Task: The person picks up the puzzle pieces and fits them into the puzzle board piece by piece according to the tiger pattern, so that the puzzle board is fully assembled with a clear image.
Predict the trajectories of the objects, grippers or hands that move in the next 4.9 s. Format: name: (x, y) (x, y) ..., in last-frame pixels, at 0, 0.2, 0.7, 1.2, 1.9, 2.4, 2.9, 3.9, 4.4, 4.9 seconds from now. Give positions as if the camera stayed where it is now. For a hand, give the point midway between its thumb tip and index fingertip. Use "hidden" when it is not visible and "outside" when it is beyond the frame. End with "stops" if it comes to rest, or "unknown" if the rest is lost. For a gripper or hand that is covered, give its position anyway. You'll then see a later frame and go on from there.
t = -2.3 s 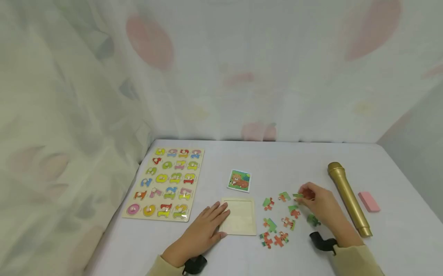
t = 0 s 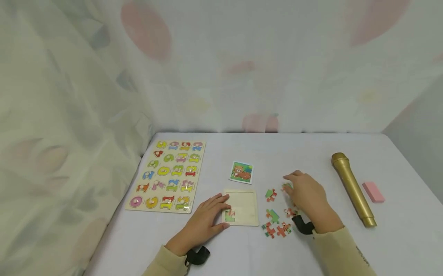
green jigsaw corner piece with orange tab: (286, 188) (287, 188) (288, 189) (251, 202) (239, 198) (233, 198) (230, 196) stops
jigsaw edge piece with grass and tiger legs: (271, 195) (271, 195) (271, 195) (271, 195) (271, 195) (271, 195) (269, 194) (249, 211) (236, 215) (237, 217)
right hand: (276, 188) (283, 191) (282, 191) (250, 202) (237, 207) (232, 209) (262, 196) (241, 207) (235, 220) (235, 222)

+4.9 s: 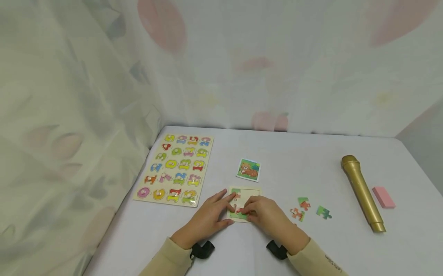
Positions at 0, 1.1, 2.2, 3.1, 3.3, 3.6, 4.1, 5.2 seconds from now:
jigsaw corner piece with grass and tiger hindquarters: (304, 203) hidden (253, 211) stops
mostly green jigsaw edge piece: (279, 215) (279, 215) (279, 215) (279, 215) (279, 215) (277, 215) (252, 194) (244, 193)

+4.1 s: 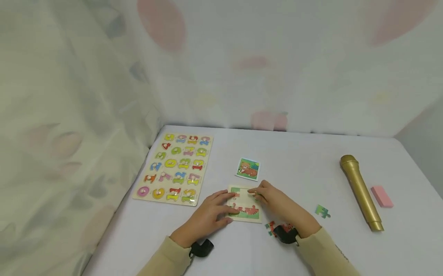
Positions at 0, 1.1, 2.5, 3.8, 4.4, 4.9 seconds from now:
orange and dark green jigsaw edge piece: (271, 228) (271, 228) (269, 229) (252, 205) stops
jigsaw piece with tiger face: (297, 213) (297, 213) (297, 213) (297, 213) (297, 213) (287, 207)
right hand: (248, 198) (239, 200) (268, 234) (246, 207) (251, 212) (270, 214)

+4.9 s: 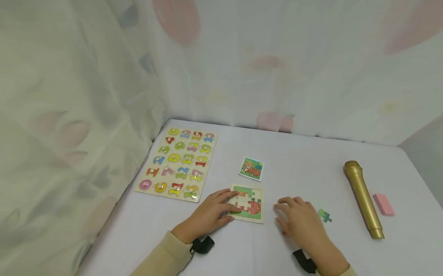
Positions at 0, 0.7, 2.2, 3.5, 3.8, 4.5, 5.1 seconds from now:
jigsaw piece with tiger face: (290, 209) (277, 200) (239, 201) stops
orange jigsaw piece with tiger body: hidden (290, 230) hidden hidden hidden (272, 229) (250, 198)
right hand: (272, 215) (269, 201) (235, 202) (241, 209) unknown

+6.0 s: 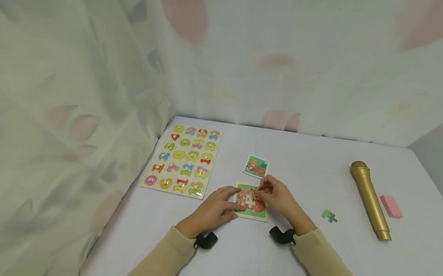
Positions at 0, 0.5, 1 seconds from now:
right hand: (252, 192) (249, 196) (245, 204)

